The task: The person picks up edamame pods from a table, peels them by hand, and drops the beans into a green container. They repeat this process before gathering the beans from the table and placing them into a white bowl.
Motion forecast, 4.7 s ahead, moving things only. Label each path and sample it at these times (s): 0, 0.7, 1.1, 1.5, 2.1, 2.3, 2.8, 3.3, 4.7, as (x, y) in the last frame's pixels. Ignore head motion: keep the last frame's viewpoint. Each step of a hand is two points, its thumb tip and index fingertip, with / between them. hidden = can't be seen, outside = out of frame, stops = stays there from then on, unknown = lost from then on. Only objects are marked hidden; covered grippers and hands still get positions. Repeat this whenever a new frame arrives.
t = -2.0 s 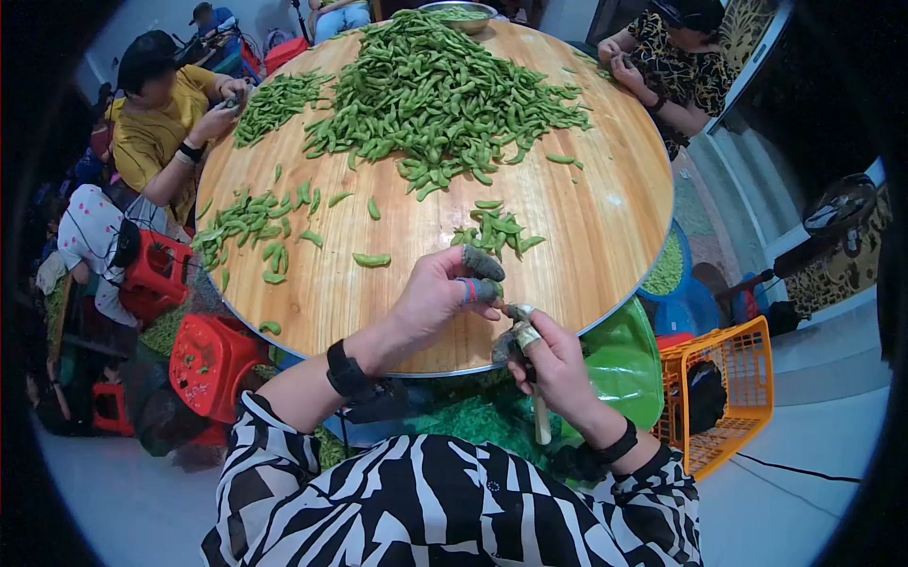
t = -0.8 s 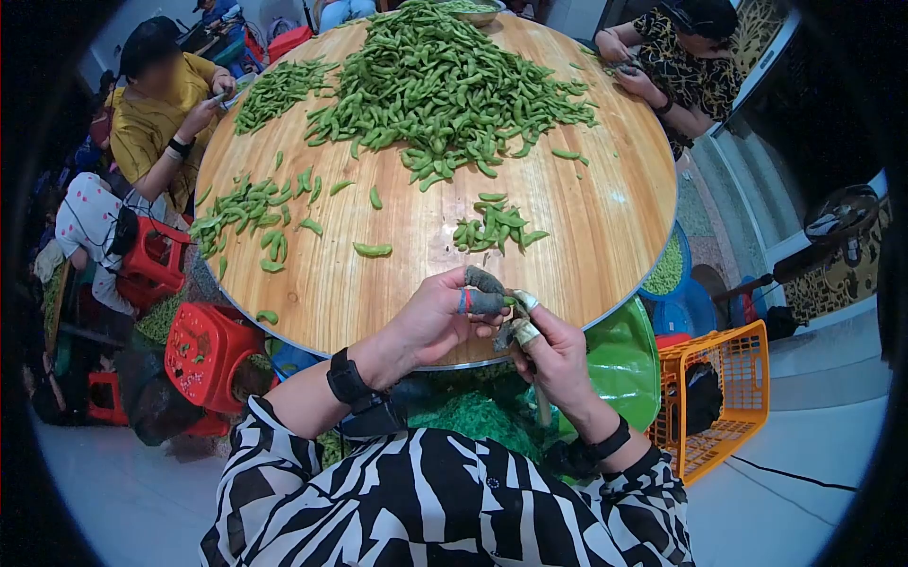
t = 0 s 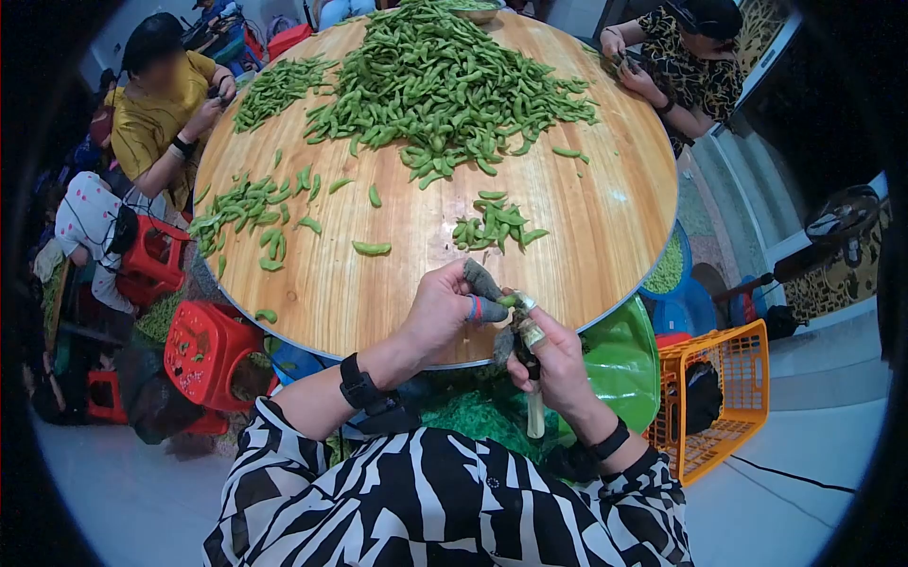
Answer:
small knife with pale handle: (533, 388) (534, 390) (540, 389) (542, 394) (534, 394) (539, 392) (555, 392) (543, 376) (537, 386)
short green edamame pod: (506, 301) (504, 307) (505, 311) (510, 312) (519, 307) (522, 310) (528, 327) hidden hidden
left hand: (499, 311)/(493, 293) (497, 316)/(487, 295) (495, 318)/(487, 297) (498, 323)/(497, 309) (507, 316)/(510, 296) (512, 316)/(514, 296) (521, 332)/(522, 315) (406, 253)/(409, 240) (517, 307)/(512, 285)
right hand: (527, 324)/(506, 295) (528, 324)/(501, 298) (524, 329)/(501, 307) (533, 322)/(506, 302) (530, 330)/(514, 296) (534, 330)/(519, 296) (540, 335)/(534, 320) (522, 379)/(523, 364) (545, 314)/(520, 287)

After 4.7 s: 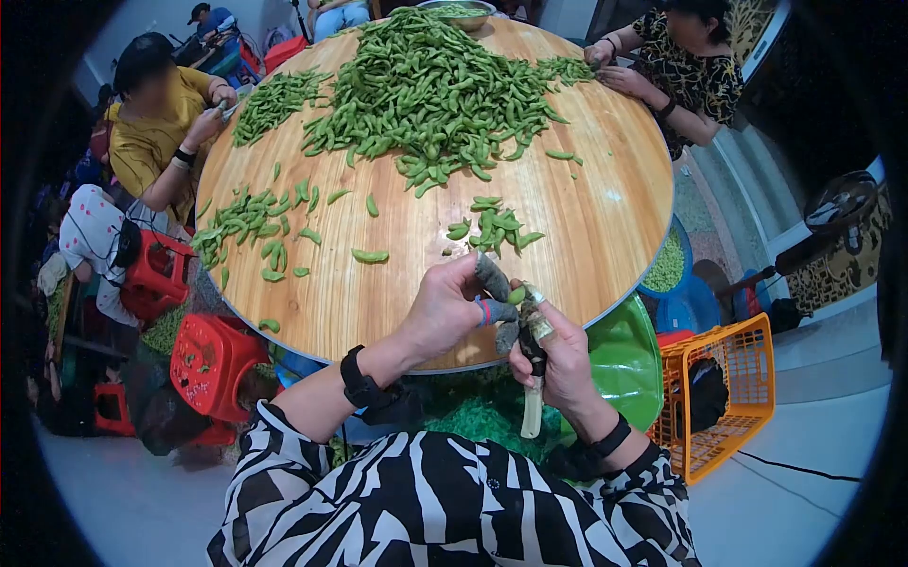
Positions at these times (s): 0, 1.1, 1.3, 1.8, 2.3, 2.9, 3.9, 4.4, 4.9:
small knife with pale handle: (535, 387) (541, 390) (547, 393) (543, 400) (537, 399) (546, 389) (528, 396) (556, 402) (548, 395)
green edamame pod: (516, 295) (510, 308) (519, 310) (514, 313) (514, 310) (525, 319) hidden hidden hidden
small green edamame pod: (458, 231) (458, 231) (458, 231) (458, 231) (458, 231) (458, 231) (458, 231) (447, 229) (424, 230)
left hand: (512, 309)/(506, 288) (506, 318)/(500, 303) (512, 321)/(506, 303) (505, 328)/(512, 305) (517, 321)/(512, 310) (518, 327)/(524, 320) (379, 257)/(385, 248) (441, 235)/(442, 225) (418, 233)/(424, 227)
right hand: (540, 315)/(515, 289) (530, 328)/(508, 299) (538, 328)/(514, 301) (539, 328)/(515, 301) (535, 327)/(512, 304) (538, 328)/(530, 315) (522, 401)/(508, 378) (544, 353)/(519, 337) (534, 344)/(508, 325)

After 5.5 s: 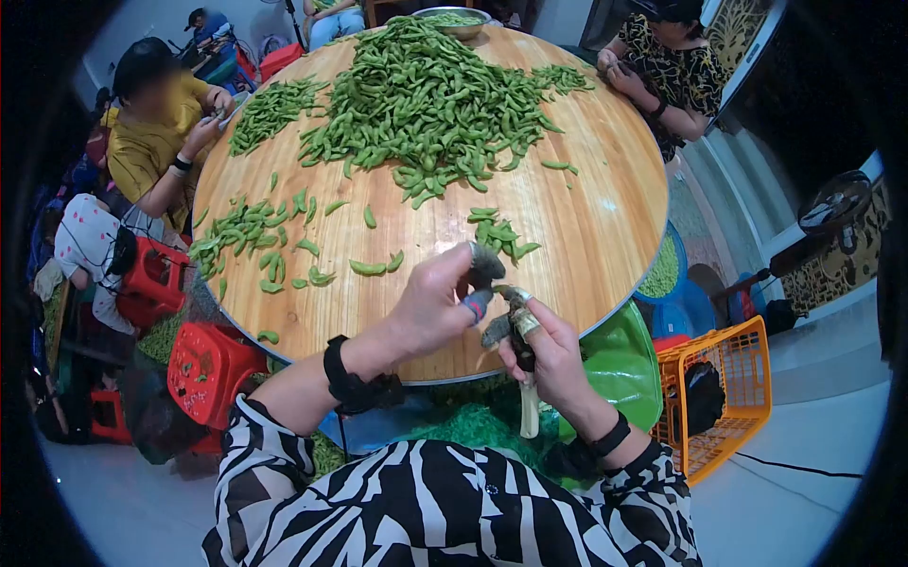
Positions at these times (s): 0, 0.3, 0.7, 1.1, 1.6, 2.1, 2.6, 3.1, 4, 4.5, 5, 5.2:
small knife with pale handle: (528, 386) (525, 387) (526, 389) (536, 394) (550, 382) (552, 390) (562, 403) (546, 391) (553, 404) (546, 407) (550, 395) (558, 391)
small green edamame pod: (490, 288) (502, 299) (501, 304) (505, 311) (517, 352) hidden hidden hidden hidden hidden hidden hidden
green edamame pod: hidden hidden hidden hidden hidden hidden (481, 231) (532, 301) (529, 325) (525, 309) (535, 314) (536, 328)
left hand: (484, 293)/(491, 274) (499, 308)/(496, 280) (499, 309)/(490, 278) (497, 313)/(495, 281) (519, 360)/(529, 329) (408, 302)/(416, 288) (480, 230)/(475, 213) (521, 310)/(517, 276) (503, 324)/(516, 299) (510, 324)/(510, 304) (515, 317)/(515, 314) (512, 333)/(512, 327)
right hand: (526, 317)/(501, 295) (521, 325)/(500, 297) (519, 325)/(502, 294) (524, 330)/(506, 301) (528, 370)/(523, 346) (536, 397)/(528, 378) (554, 352)/(529, 333) (550, 321)/(526, 294) (549, 337)/(520, 313) (545, 326)/(518, 300) (541, 336)/(531, 311) (538, 337)/(545, 312)

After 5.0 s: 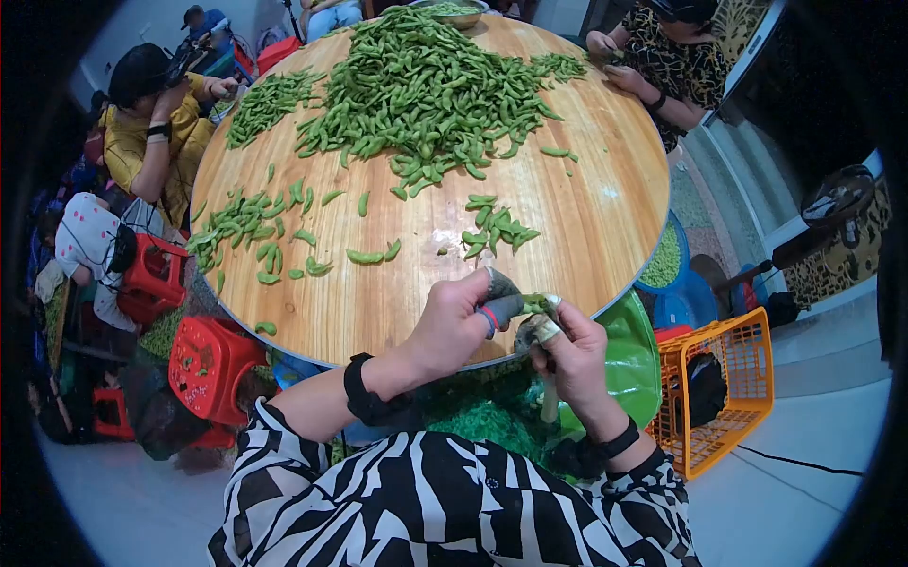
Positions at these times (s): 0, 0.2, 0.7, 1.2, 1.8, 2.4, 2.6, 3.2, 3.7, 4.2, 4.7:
small knife with pale handle: (549, 386) (558, 381) (562, 392) (563, 381) (547, 389) (549, 410) (547, 412) (537, 393) (530, 388) (535, 366) (559, 383)
green edamame pod: (533, 302) (535, 317) (533, 323) (531, 316) (517, 346) hidden hidden hidden hidden hidden hidden
green edamame pod: hidden hidden hidden hidden hidden (478, 238) (473, 244) (485, 276) (512, 296) (516, 319) hidden
left hand: (513, 305)/(513, 302) (510, 321)/(510, 315) (512, 320)/(516, 318) (510, 320)/(517, 314) (504, 347)/(509, 328) (474, 246)/(469, 233) (475, 242)/(468, 232) (477, 276)/(480, 265) (499, 302)/(500, 282) (504, 305)/(502, 291) (448, 293)/(462, 274)
right hand: (539, 325)/(530, 299) (537, 325)/(544, 300) (542, 341)/(540, 338) (546, 325)/(550, 321) (520, 360)/(520, 345) (533, 351)/(525, 360) (554, 340)/(535, 348) (533, 315)/(505, 302) (527, 319)/(510, 286) (529, 340)/(521, 299) (546, 354)/(540, 332)

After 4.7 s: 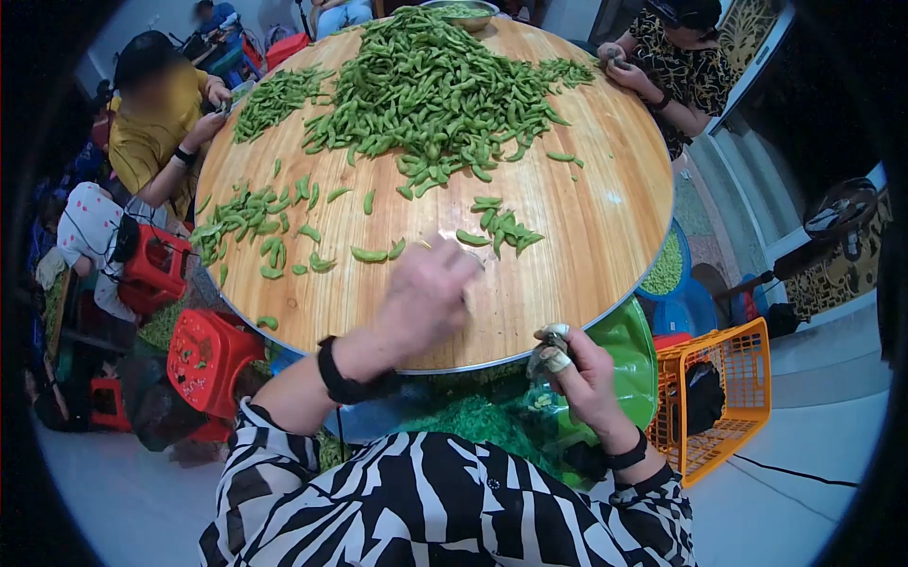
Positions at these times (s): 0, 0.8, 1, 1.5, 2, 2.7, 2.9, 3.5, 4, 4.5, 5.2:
small knife with pale handle: (559, 386) (554, 400) (547, 398) (535, 383) (535, 381) (532, 394) (533, 392) (541, 370) (547, 388) (558, 399) (534, 394)
green edamame pod: (472, 238) (463, 237) (477, 249) (517, 285) (515, 290) (506, 299) (510, 295) (503, 342) (508, 338) (523, 357) (450, 288)
left hand: (452, 293)/(466, 274) (454, 246)/(450, 231) (455, 235)/(456, 217) (506, 289)/(503, 275) (501, 285)/(501, 269) (489, 311)/(504, 292) (501, 306)/(504, 298) (498, 330)/(506, 334) (503, 333)/(506, 316) (518, 357)/(518, 345) (385, 249)/(382, 238)
right hand: (547, 357)/(541, 334) (532, 347)/(517, 332) (527, 347)/(510, 330) (537, 309)/(515, 288) (531, 308)/(511, 280) (526, 313)/(504, 287) (530, 311)/(507, 290) (518, 332)/(520, 322) (516, 347)/(521, 335) (527, 367)/(534, 349) (521, 404)/(513, 386)

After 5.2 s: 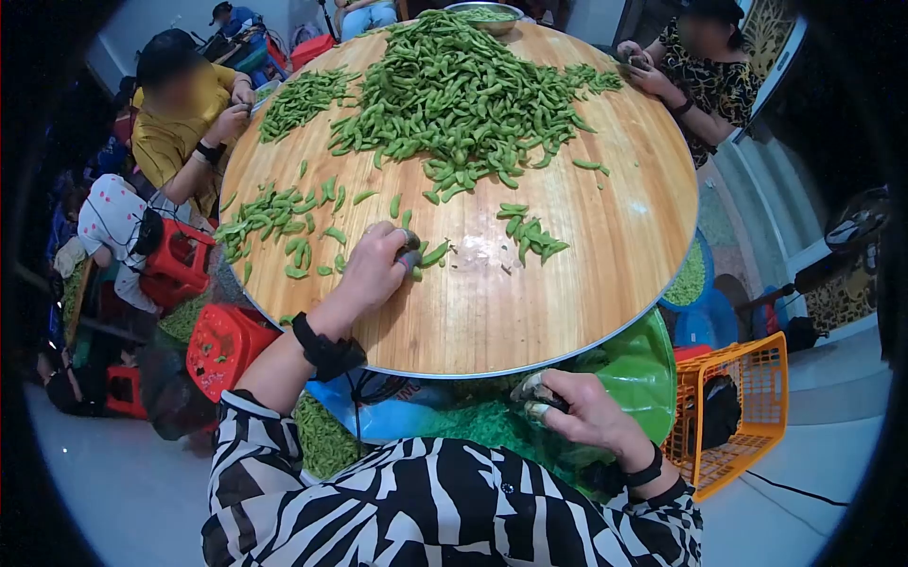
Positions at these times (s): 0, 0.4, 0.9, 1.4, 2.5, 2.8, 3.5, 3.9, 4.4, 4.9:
small knife with pale handle: (553, 403) (552, 406) (569, 419) (545, 402) (546, 394) (547, 394) (557, 395) (561, 377) (552, 368) (563, 425)
green edamame pod: (475, 294) (439, 257) (439, 257) (439, 257) (439, 257) (439, 257) (439, 257) (439, 257) (439, 257) hidden
long green edamame pod: (434, 255) (434, 252) (433, 249) (528, 302) (532, 305) (530, 309) (527, 323) (531, 339) (530, 355) hidden
green edamame pod: (414, 261) (410, 263) (403, 267) (396, 271) stops
left hand: (411, 254)/(407, 243) (406, 250)/(409, 240) (431, 256)/(440, 242) (526, 303)/(528, 285) (521, 311)/(517, 290) (520, 315)/(516, 294) (522, 319)/(520, 298) (528, 330)/(531, 310) (526, 361)/(531, 346) (455, 291)/(462, 275)
right hand: (540, 412)/(533, 394) (540, 416)/(530, 400) (556, 364)/(538, 351) (531, 334)/(512, 324) (548, 323)/(527, 297) (545, 330)/(526, 300) (536, 348)/(528, 315) (538, 348)/(539, 324) (540, 374)/(550, 356) (559, 438)/(554, 420)

